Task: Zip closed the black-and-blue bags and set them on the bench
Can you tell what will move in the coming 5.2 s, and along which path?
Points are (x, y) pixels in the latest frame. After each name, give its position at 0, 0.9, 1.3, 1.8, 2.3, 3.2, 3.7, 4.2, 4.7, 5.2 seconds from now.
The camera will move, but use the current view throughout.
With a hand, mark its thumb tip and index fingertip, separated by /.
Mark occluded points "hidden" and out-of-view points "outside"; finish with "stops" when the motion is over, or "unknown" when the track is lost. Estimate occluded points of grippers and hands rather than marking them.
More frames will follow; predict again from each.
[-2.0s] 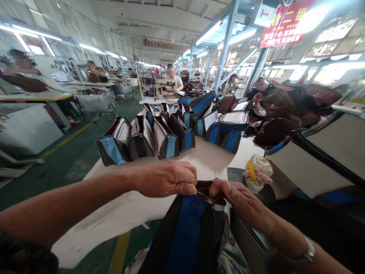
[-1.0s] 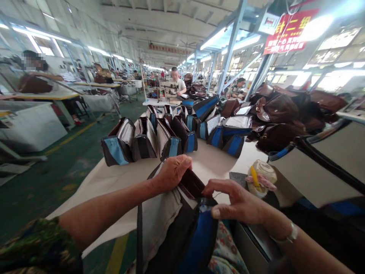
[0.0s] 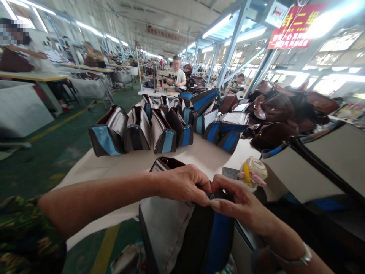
black bag with blue stripe and grey side: (187, 225) (184, 221) (188, 222) (209, 221) (211, 199) (184, 199) (184, 223) (187, 230) (186, 236) (188, 244)
left hand: (210, 207)/(206, 204) (206, 206)/(202, 209) (208, 216)/(205, 217) (211, 212)/(213, 217) (207, 185)/(207, 188) (207, 199)/(192, 196) (206, 205)/(202, 205) (203, 208)/(198, 210) (216, 196)/(196, 211) (212, 215)/(201, 222)
right hand: (214, 203)/(217, 202) (216, 207)/(208, 211) (226, 215)/(216, 217) (231, 209)/(233, 217) (224, 185)/(227, 189) (206, 186)/(207, 188) (210, 204)/(212, 198) (211, 205)/(216, 204) (220, 210)/(208, 211) (216, 205)/(222, 220)

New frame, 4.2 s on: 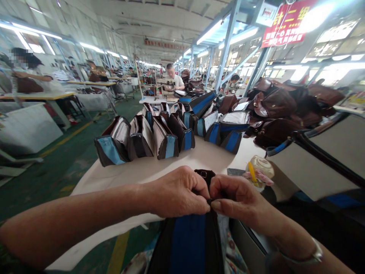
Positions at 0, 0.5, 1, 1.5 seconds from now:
black bag with blue stripe and grey side: (190, 234) (189, 240) (192, 248) (202, 245)
left hand: (205, 211)/(200, 213) (216, 198)/(198, 215) (214, 218)/(204, 226) (212, 212)/(193, 215)
right hand: (212, 208)/(217, 206) (222, 213)/(210, 214) (217, 208)/(225, 222) (218, 216)/(236, 230)

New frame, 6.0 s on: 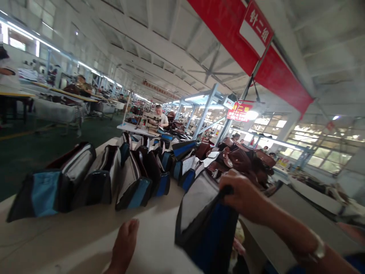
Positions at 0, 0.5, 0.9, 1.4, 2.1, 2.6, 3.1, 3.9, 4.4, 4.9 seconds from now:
black-and-blue bag with light blue side: (206, 222) outside outside outside outside outside outside outside outside outside
left hand: (139, 219)/(140, 219) outside outside outside outside outside outside outside outside outside
right hand: (227, 200)/(223, 197) outside outside outside outside outside outside outside outside outside

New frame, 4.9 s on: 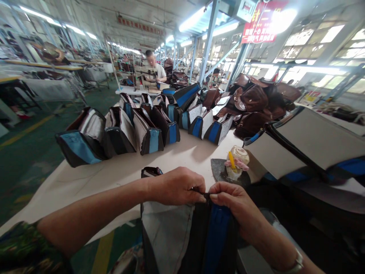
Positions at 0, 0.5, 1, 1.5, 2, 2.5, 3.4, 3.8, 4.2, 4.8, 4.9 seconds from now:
black-and-blue bag with light blue side: (188, 227) (188, 229) (188, 230) (193, 231) (193, 228) (187, 230) (140, 233) (138, 231) (144, 230) (144, 234) (145, 233)
left hand: (204, 202)/(202, 198) (196, 193)/(196, 198) (218, 197)/(196, 204) (208, 210)/(210, 217) (193, 202)/(191, 202) (208, 206)/(190, 206) (162, 194)/(180, 186) (175, 198)/(173, 194) (178, 194)/(178, 194) stops
right hand: (210, 199)/(212, 199) (212, 197)/(212, 201) (221, 209)/(211, 209) (224, 220)/(224, 203) (217, 204)/(212, 204) (215, 218)/(203, 215) (189, 195)/(190, 195) (177, 200)/(185, 193) (179, 196)/(186, 192) (182, 197)/(187, 194) (182, 197)/(189, 195)

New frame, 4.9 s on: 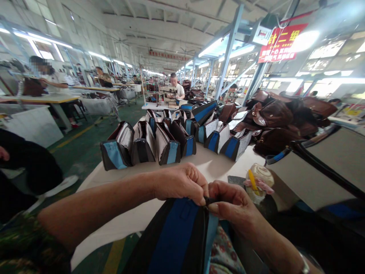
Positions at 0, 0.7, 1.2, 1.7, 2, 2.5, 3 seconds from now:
black-and-blue bag with light blue side: (176, 236) (180, 237) (179, 240) (183, 244) (183, 246) (189, 240) (187, 238)
left hand: (205, 207)/(203, 206) (200, 203)/(196, 206) (214, 213)/(188, 208) (211, 218)/(196, 218) (209, 220)/(195, 221) (209, 210)/(195, 211) (209, 207)/(197, 209)
right hand: (208, 208)/(212, 208) (207, 204)/(212, 208) (217, 220)/(207, 219) (216, 203)/(220, 224) (216, 222)/(223, 234) (224, 206)/(220, 219) (217, 206)/(217, 213)

